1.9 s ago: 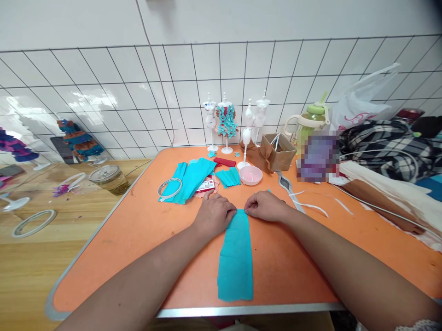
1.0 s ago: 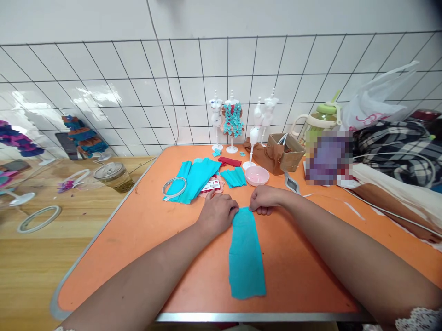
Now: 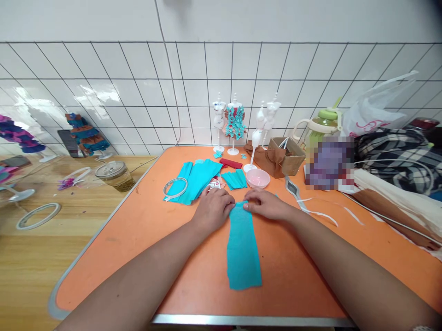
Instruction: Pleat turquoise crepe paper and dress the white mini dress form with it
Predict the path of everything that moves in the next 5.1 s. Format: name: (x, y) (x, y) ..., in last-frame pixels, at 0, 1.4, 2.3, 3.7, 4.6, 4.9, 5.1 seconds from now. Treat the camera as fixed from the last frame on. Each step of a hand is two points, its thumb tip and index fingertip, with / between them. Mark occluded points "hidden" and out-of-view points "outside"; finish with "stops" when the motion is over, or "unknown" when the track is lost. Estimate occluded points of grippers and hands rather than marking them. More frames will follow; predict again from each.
long turquoise crepe paper strip: (244, 246) (249, 245) (247, 242) (226, 243) (226, 245) (227, 250) (228, 248)
left hand: (234, 203)/(235, 205) (241, 202)/(241, 206) (239, 203)/(239, 203) (236, 212)/(235, 209) (233, 211)/(232, 212) stops
right hand: (245, 207)/(245, 204) (244, 205)/(244, 205) (243, 200)/(245, 203) (244, 209)/(242, 209) (246, 211)/(245, 213) stops

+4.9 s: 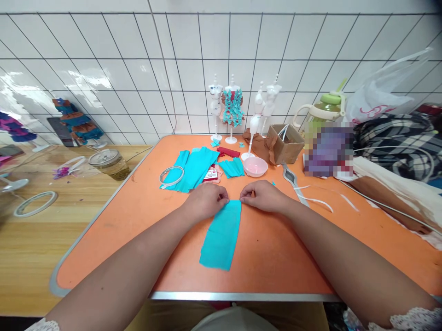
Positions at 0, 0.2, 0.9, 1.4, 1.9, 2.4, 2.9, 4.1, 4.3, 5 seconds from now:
long turquoise crepe paper strip: (222, 235) (223, 233) (225, 235) (236, 236) (242, 237) (242, 237) (236, 236) (224, 233) (224, 234) (225, 211)
left hand: (227, 199)/(227, 200) (229, 199)/(229, 201) (232, 196)/(233, 197) (228, 197)/(231, 197) (227, 194)/(229, 195) (233, 203)/(233, 202) (231, 204)/(231, 202) (233, 202)/(235, 198) (232, 197)/(236, 196) (236, 184)/(235, 179)
right hand: (244, 199)/(242, 201) (243, 198)/(241, 200) (243, 203)/(241, 203) (243, 219)/(235, 217) (238, 196)/(232, 187) (242, 195)/(239, 188) (243, 201)/(241, 200) (241, 196)/(241, 197) (242, 195)/(242, 198) (241, 182)/(240, 184)

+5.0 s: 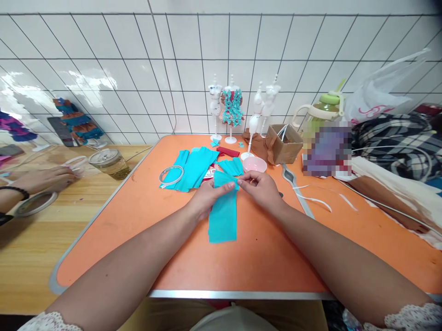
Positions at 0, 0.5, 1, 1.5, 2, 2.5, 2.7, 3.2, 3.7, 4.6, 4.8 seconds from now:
long turquoise crepe paper strip: (224, 210) (222, 213) (222, 214) (218, 221) (215, 226) (218, 228) (218, 228) (218, 227) (219, 226) (221, 221) (221, 222)
left hand: (235, 183)/(234, 178) (238, 192)/(234, 191) (237, 192)/(235, 189) (231, 185)/(229, 181) (227, 197)/(227, 196) (227, 197)/(227, 196) (227, 195)/(227, 196) (227, 194)/(223, 194) (227, 194)/(222, 190) (226, 187)/(224, 184) (229, 198)/(229, 195)
right hand: (239, 181)/(239, 183) (238, 186)/(241, 189) (240, 182)/(242, 185) (240, 192)/(242, 194) (245, 183)/(245, 183) (242, 196)/(239, 197) (242, 196)/(241, 198) (242, 199)/(243, 198) (240, 200)/(248, 196) (239, 195)/(238, 195) (240, 196)/(238, 196)

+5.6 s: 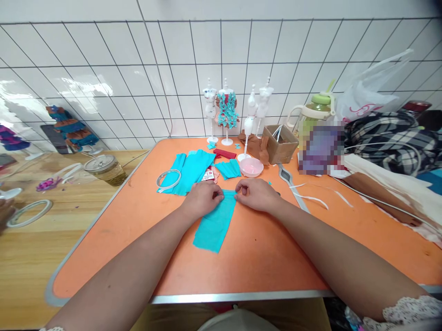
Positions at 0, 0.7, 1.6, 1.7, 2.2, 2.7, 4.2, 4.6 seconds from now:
long turquoise crepe paper strip: (216, 222) (225, 225) (225, 225) (225, 224) (224, 222) (226, 222) (227, 222) (226, 227)
small piece of white double-sided tape: hidden hidden hidden hidden hidden hidden (297, 190) (243, 201)
left hand: (223, 196)/(221, 196) (225, 200)/(225, 200) (223, 196)/(222, 198) (222, 196)/(222, 198) (226, 196)/(224, 193) (229, 196)/(235, 194) (227, 189)/(231, 188) (242, 203)/(243, 195)
right hand: (236, 197)/(238, 195) (238, 198)/(237, 197) (237, 196)/(236, 197) (236, 197)/(237, 198) (238, 196)/(241, 197) (238, 189)/(234, 190) (300, 196)/(302, 195) (253, 199)/(252, 202)

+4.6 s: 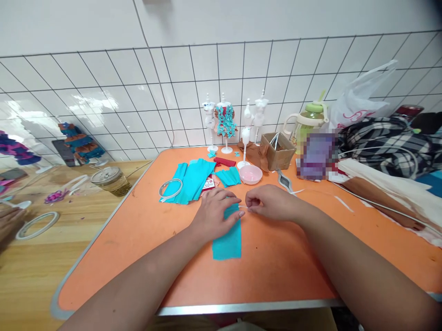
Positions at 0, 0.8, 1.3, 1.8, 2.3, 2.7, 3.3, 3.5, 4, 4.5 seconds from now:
small piece of white double-sided tape: (243, 209) (231, 202) (228, 189) (231, 192) (232, 194) (232, 197) (234, 197) (233, 198) (230, 199) (234, 200)
left hand: (242, 211)/(243, 203) (233, 203)/(236, 209) (227, 196)/(232, 187) (228, 195)/(235, 191) (232, 196)/(237, 194) (233, 197)/(239, 198) (236, 199)/(241, 198) (236, 200)/(240, 199) (234, 200)/(239, 200) (233, 203)/(239, 205)
right hand: (253, 207)/(252, 209) (232, 205)/(232, 208) (291, 184)/(290, 186) (291, 200)/(295, 193) (286, 190)/(287, 188) (238, 198)/(233, 197) (238, 197)/(236, 198) (238, 197)/(235, 199) (236, 199)/(232, 199) (240, 200)/(239, 200)

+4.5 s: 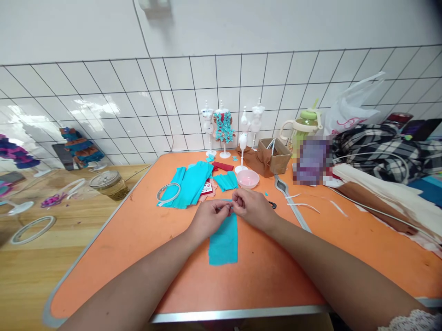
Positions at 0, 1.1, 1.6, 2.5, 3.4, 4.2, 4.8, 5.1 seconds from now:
long turquoise crepe paper strip: (224, 236) (241, 240) (240, 241) (241, 241) (241, 241) (241, 240) (238, 243) (239, 244)
left hand: (230, 207)/(236, 210) (229, 217)/(238, 217) (230, 212)/(237, 212) (234, 207)/(240, 206) (236, 209)/(243, 199) (235, 209)/(237, 206) (230, 210)/(232, 210) (233, 212)/(234, 214)
right hand: (237, 204)/(236, 205) (282, 148)/(280, 142) (279, 150)/(275, 143) (238, 204)/(236, 203) (239, 203)/(235, 202) (246, 192)/(244, 194) (241, 204)/(239, 205) (239, 206)/(236, 208)

